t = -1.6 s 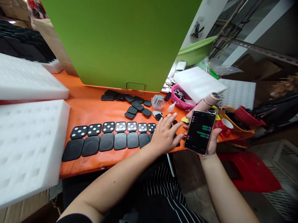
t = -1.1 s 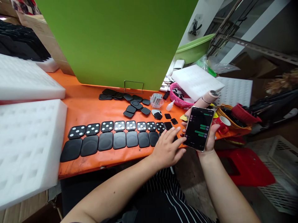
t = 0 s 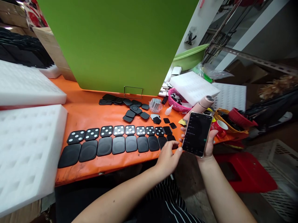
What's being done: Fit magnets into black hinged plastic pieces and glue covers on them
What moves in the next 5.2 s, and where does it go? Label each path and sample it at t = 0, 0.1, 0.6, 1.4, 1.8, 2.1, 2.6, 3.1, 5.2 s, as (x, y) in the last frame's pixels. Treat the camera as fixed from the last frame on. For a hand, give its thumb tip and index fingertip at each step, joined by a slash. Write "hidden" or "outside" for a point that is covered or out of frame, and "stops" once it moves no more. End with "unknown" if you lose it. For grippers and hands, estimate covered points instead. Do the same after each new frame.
smartphone: (197, 134) (197, 134) (196, 136) (191, 138) (188, 136) (184, 132) (183, 131) (184, 132) (216, 110)
left hand: (181, 150)/(181, 144) (180, 147)/(182, 144) (182, 148)/(186, 146) (178, 149)/(182, 147) (175, 148)/(179, 146) (172, 145)/(175, 141) stops
right hand: (218, 131)/(190, 122) (218, 131)/(190, 123) (218, 133)/(190, 122) (204, 125)/(201, 121) (199, 127)/(197, 121) (187, 135)/(188, 125) (185, 134)/(186, 124) (195, 131)/(187, 126) (219, 109)/(218, 104)

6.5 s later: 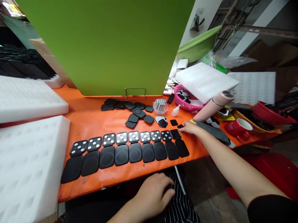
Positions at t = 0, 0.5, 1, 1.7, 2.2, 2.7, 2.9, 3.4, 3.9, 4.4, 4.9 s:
black square cover: (180, 127) (182, 126) (175, 130) (167, 135) stops
black square cover: (162, 123) (162, 123) (162, 123) (162, 123) (162, 123) (162, 123) (162, 123) (162, 120) (167, 123) (156, 134) (156, 134)
left hand: (172, 189)/(174, 184) (183, 163)/(177, 146) stops
right hand: (179, 129)/(184, 128) (181, 127)/(186, 127) (178, 128)/(180, 131) (169, 132)/(173, 135) (168, 132)/(172, 135) (168, 140)/(162, 138) (169, 136)/(163, 137) (161, 125)/(163, 120) (168, 124)/(169, 125) (158, 132)/(161, 135) (157, 132)/(161, 135)

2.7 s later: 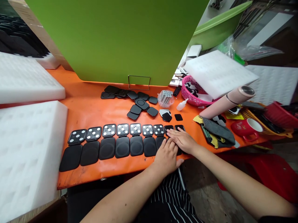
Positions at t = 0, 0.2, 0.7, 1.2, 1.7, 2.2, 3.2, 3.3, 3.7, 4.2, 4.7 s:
black square cover: (167, 117) (167, 117) (166, 115) (172, 119) (159, 130) (159, 130) (159, 130) (159, 130) (158, 130) (158, 130) (160, 129)
left hand: (185, 161)/(178, 142) (186, 161)/(179, 141) (173, 156)/(172, 145) (166, 154)/(166, 144) (166, 154)/(166, 144) (166, 154)/(166, 144) (166, 154)/(166, 145) (166, 154)/(166, 144) (166, 154)/(166, 144) (166, 154)/(166, 145) (165, 152)/(167, 143)
right hand: (172, 137)/(165, 134) (173, 133)/(167, 133) (165, 120)/(167, 115) (172, 120)/(173, 121) (161, 128)/(164, 131) (161, 128)/(164, 131) (161, 127)/(164, 131) (161, 127)/(164, 131) (161, 131)/(160, 129) (160, 137)/(156, 135) (246, 134)/(259, 136)

